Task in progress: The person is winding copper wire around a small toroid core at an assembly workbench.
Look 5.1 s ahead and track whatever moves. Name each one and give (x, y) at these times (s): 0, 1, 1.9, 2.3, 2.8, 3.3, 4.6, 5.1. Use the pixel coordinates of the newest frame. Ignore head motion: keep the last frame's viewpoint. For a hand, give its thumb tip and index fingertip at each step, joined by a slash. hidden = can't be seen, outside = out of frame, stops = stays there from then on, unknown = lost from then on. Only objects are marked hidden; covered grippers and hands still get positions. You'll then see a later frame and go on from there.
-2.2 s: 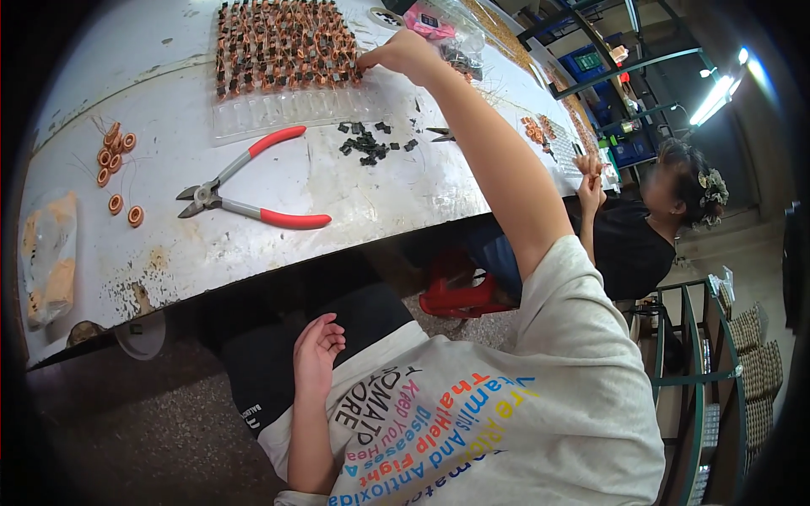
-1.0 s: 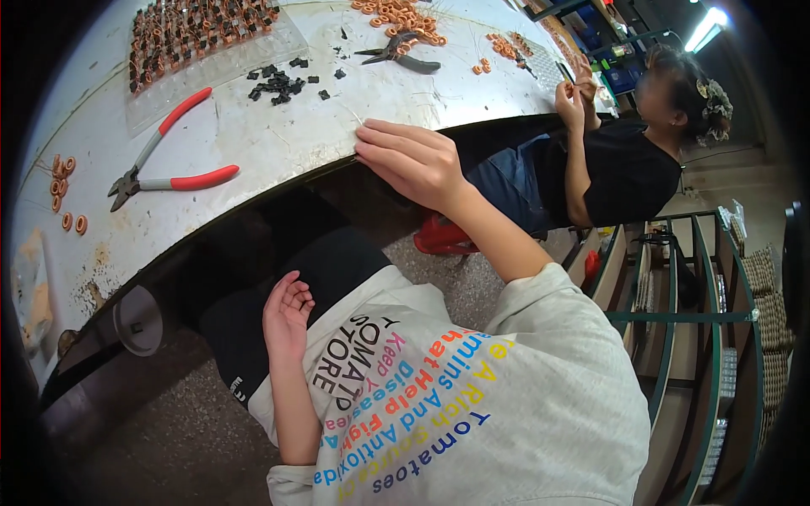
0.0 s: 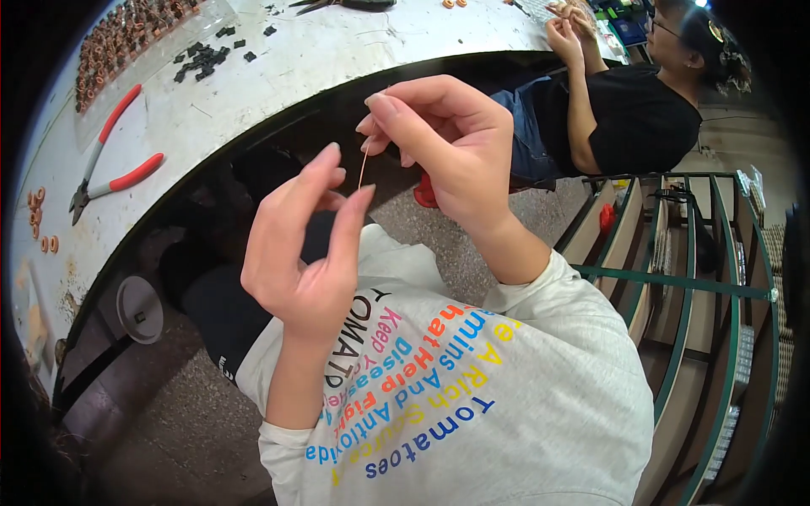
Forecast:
short piece of thin copper wire: (363, 167) (680, 107) (730, 83) (726, 75) hidden hidden hidden hidden
left hand: (349, 192)/(330, 151) (572, 105)/(567, 96) (521, 195)/(525, 201) (521, 194)/(526, 199) (491, 189)/(497, 195) (479, 191)/(485, 197) (528, 170)/(535, 175) (522, 167)/(532, 172)
right hand: (382, 117)/(374, 108) (679, 81)/(673, 73) (728, 96)/(730, 91) (730, 98)/(727, 84) (664, 58)/(654, 48) (520, 23)/(525, 12) outside outside

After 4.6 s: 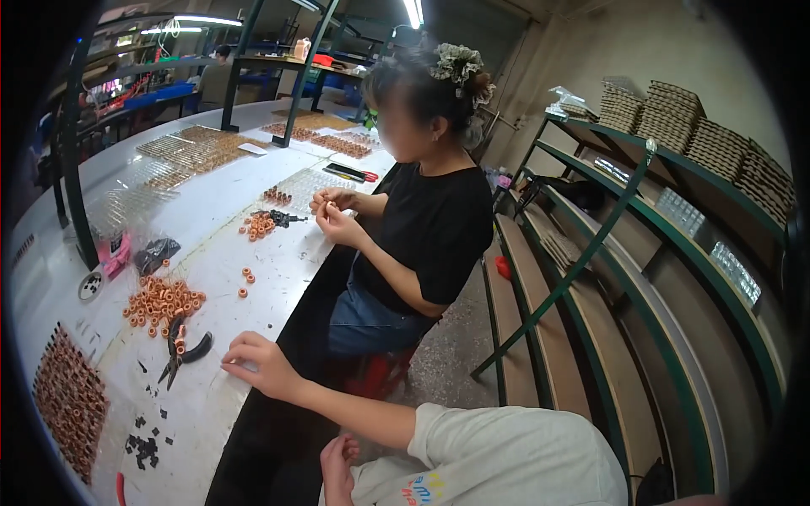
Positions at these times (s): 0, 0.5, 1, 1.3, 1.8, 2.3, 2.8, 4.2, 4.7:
left hand: (343, 439)/(351, 436) (333, 449)/(342, 445) (307, 453)/(316, 447) (289, 469)/(296, 463) (282, 486)/(288, 480) outside outside (324, 443)/(312, 427) (320, 442)/(316, 439)
right hand: (230, 370)/(228, 360) (216, 383)/(217, 375) (207, 395)/(204, 377) (191, 421)/(186, 392) (164, 482)/(154, 475) unknown

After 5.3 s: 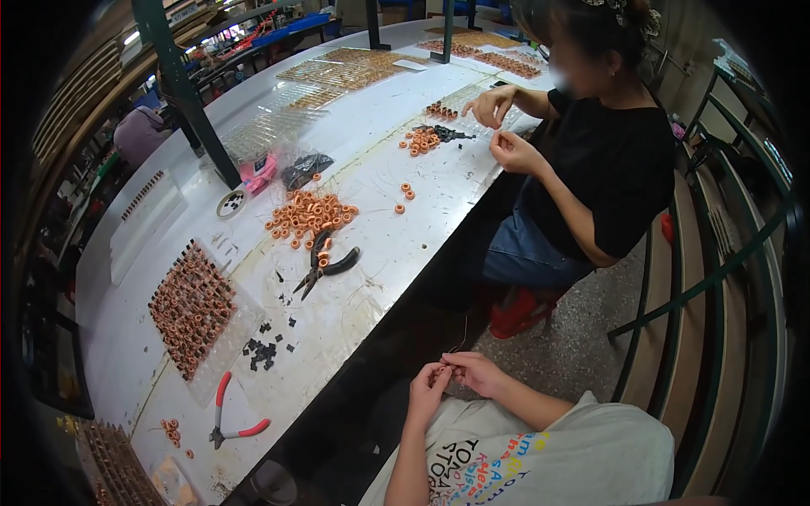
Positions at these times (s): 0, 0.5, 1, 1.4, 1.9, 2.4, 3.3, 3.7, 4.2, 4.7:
copper-wound toroid coil with wire leads: (447, 366) (439, 365) (440, 364) (439, 363) (432, 359) (424, 360) (416, 379) (413, 373) (412, 377) (392, 395)
left hand: (445, 374)/(447, 370) (454, 362)/(455, 358) (449, 363)/(452, 358) (449, 365)/(453, 360) (444, 357)/(446, 351) (412, 371)/(415, 364) (393, 403)/(406, 398) (411, 382)/(419, 372) (384, 407)/(387, 398) (356, 450)/(357, 439)
right hand: (449, 360)/(445, 365) (458, 350)/(454, 355) (456, 354)/(451, 359) (456, 356)/(452, 361) (450, 350)/(446, 356) (418, 367)/(415, 366) (405, 398)/(400, 396) (420, 377)/(416, 378) (389, 397)/(386, 396) (373, 423)/(368, 424)

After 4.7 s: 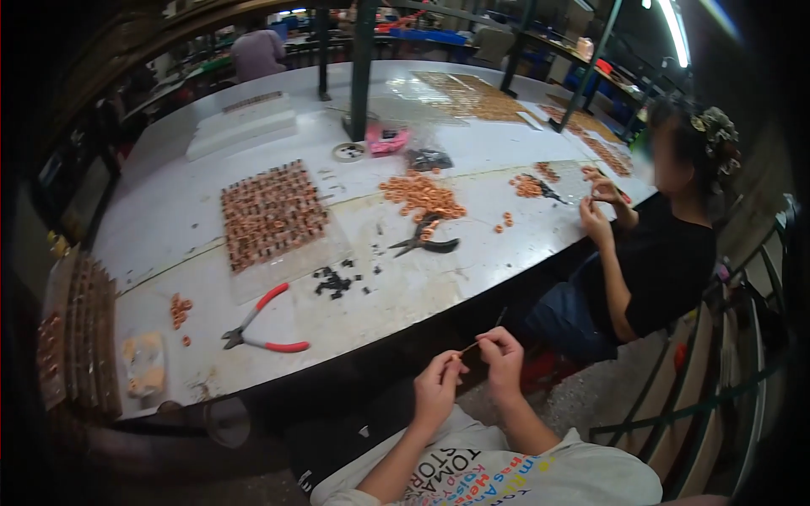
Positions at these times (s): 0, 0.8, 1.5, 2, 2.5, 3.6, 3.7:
copper-wound toroid coil with wire leads: (456, 355) (470, 334) (460, 332) hidden hidden hidden hidden
left hand: (454, 364)/(459, 355) (470, 339)/(472, 331) (458, 336)/(461, 321) unknown
right hand: (481, 343)/(477, 343) (505, 327)/(501, 325) (659, 293)/(635, 261) (623, 259)/(599, 234) (582, 251)/(552, 227) (587, 272)/(581, 301) (587, 272)/(581, 301)

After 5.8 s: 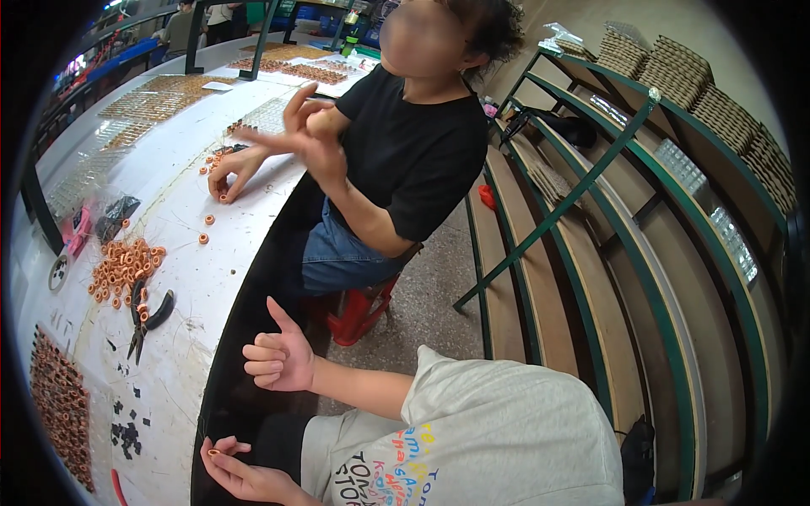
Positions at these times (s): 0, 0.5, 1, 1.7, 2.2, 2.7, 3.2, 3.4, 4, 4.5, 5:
copper-wound toroid coil with wire leads: (213, 452) hidden hidden (199, 485) (196, 490) (194, 495) (188, 495) (186, 505) (221, 495) (243, 499) (252, 457)

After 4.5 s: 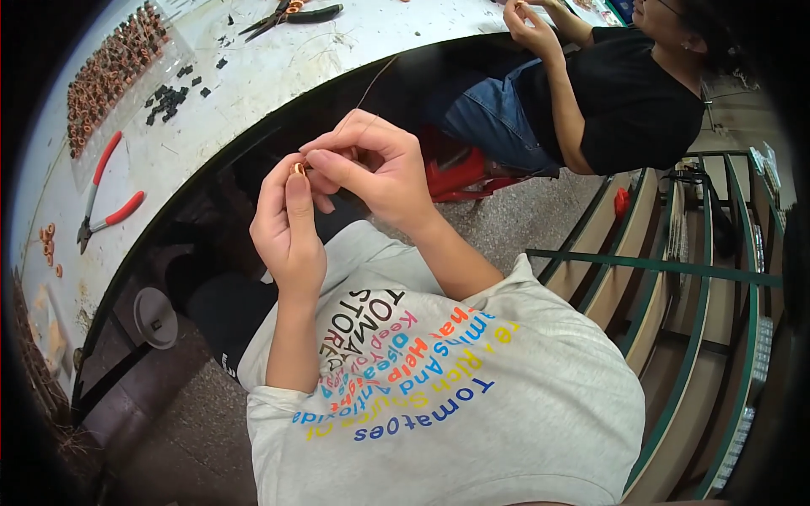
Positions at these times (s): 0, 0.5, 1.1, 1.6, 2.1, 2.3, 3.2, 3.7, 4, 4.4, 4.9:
copper-wound toroid coil with wire leads: (300, 170) (396, 117) (450, 85) (346, 128) (285, 160) (258, 167) (153, 214) (137, 231) (158, 195) (273, 98) (315, 119)
left hand: (301, 179)/(314, 157) (395, 131)/(393, 116) (444, 92)/(451, 86) (341, 136)/(351, 120) (285, 169)/(294, 149) (265, 178)/(271, 155) (160, 221)/(156, 188) (139, 238)/(138, 204) (160, 202)/(169, 167) (266, 95)/(283, 75) (305, 112)/(322, 97)
right hand: (319, 166)/(309, 151) (420, 107)/(425, 117) (482, 71)/(481, 85) (391, 101)/(391, 110) (346, 117)/(341, 117) (331, 116)/(323, 116) (283, 97)/(264, 94) (171, 107)/(175, 98) (185, 78)/(189, 78) outside (354, 16)/(359, 21)

